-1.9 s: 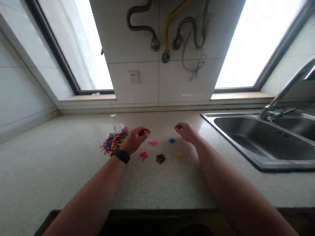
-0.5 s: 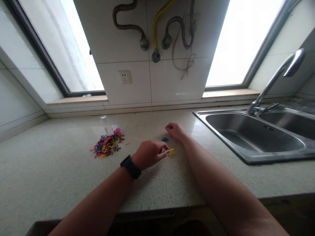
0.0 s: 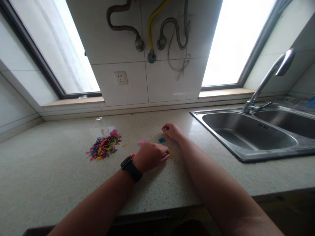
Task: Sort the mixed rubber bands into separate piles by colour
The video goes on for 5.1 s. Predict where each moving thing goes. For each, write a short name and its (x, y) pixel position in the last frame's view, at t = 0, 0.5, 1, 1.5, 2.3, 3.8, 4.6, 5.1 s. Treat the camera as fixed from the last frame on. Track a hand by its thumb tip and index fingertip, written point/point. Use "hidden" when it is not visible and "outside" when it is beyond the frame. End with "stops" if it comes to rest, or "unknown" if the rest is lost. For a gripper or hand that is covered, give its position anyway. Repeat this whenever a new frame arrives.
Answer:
left hand: (169, 156)/(168, 157) (156, 148)/(157, 149) (144, 141)/(144, 142) (126, 132)/(128, 134) (126, 129)/(125, 133) stops

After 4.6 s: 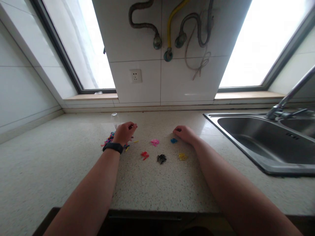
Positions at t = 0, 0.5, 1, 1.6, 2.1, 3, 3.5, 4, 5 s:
yellow rubber band: (136, 142) (136, 142) (136, 142) (136, 142) (136, 142) (159, 133) (176, 126) (178, 128) (179, 129)
right hand: (174, 132)/(174, 133) (174, 132)/(174, 133) (174, 132)/(174, 133) (173, 129)/(172, 129) (142, 140)/(141, 138) (145, 145)/(145, 146) (177, 129)/(177, 133) (178, 129)/(178, 134) (177, 132)/(178, 133)

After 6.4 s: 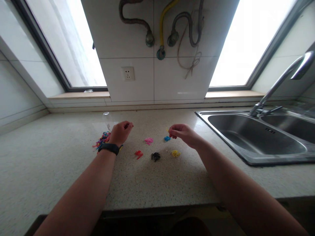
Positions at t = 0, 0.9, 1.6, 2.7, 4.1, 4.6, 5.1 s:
yellow rubber band: (170, 130) (167, 134) (171, 133) (177, 150) hidden hidden hidden
red rubber band: hidden hidden hidden hidden (124, 135) (144, 131) (142, 135)
left hand: (132, 124)/(133, 127) (132, 124)/(133, 127) (132, 124)/(133, 127) (132, 124)/(133, 127) (125, 137)/(123, 138) (141, 132)/(141, 133) (140, 136)/(140, 137)
right hand: (169, 131)/(169, 134) (168, 133)/(168, 136) (170, 132)/(170, 134) (177, 148)/(180, 150) (178, 128)/(183, 131) stops

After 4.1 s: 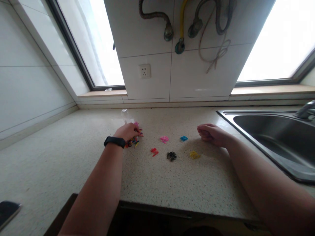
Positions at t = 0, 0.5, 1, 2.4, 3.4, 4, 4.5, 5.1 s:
red rubber band: (139, 132) (160, 129) (159, 133) (153, 152) hidden hidden hidden hidden
left hand: (140, 134)/(139, 134) (157, 130)/(157, 131) (157, 134)/(157, 135) (151, 153)/(151, 152) (153, 145)/(152, 145) (159, 148)/(161, 150) (158, 146)/(156, 147) (152, 158)/(157, 150)

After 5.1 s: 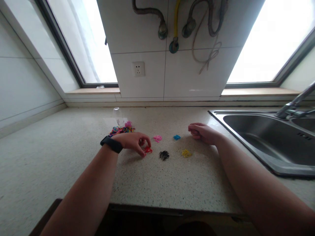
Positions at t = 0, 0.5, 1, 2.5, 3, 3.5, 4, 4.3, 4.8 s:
left hand: (145, 157)/(150, 149) (149, 153)/(150, 149) (151, 149)/(154, 151) unknown
right hand: (188, 127)/(191, 130) (188, 126)/(191, 130) (188, 127)/(191, 130) (188, 128)/(189, 131) (180, 117)/(179, 119) (134, 137)/(135, 138) (132, 137)/(134, 136) stops

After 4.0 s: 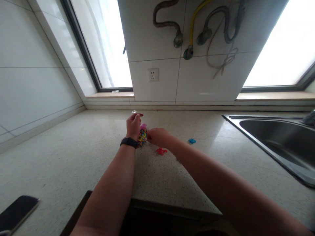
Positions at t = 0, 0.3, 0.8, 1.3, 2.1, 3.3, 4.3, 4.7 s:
blue rubber band: hidden hidden hidden (191, 128) (200, 130) (195, 142) hidden hidden
left hand: (140, 115)/(143, 116) (141, 115)/(143, 116) (141, 115)/(143, 116) (144, 117)/(147, 117) (149, 120)/(152, 121) (151, 121)/(153, 122) stops
right hand: (149, 139)/(150, 139) (150, 137)/(150, 136) (148, 138)/(150, 138) (193, 128)/(192, 132) (200, 130)/(199, 131) (199, 144)/(199, 143) (198, 140)/(198, 141) (197, 134)/(197, 136)

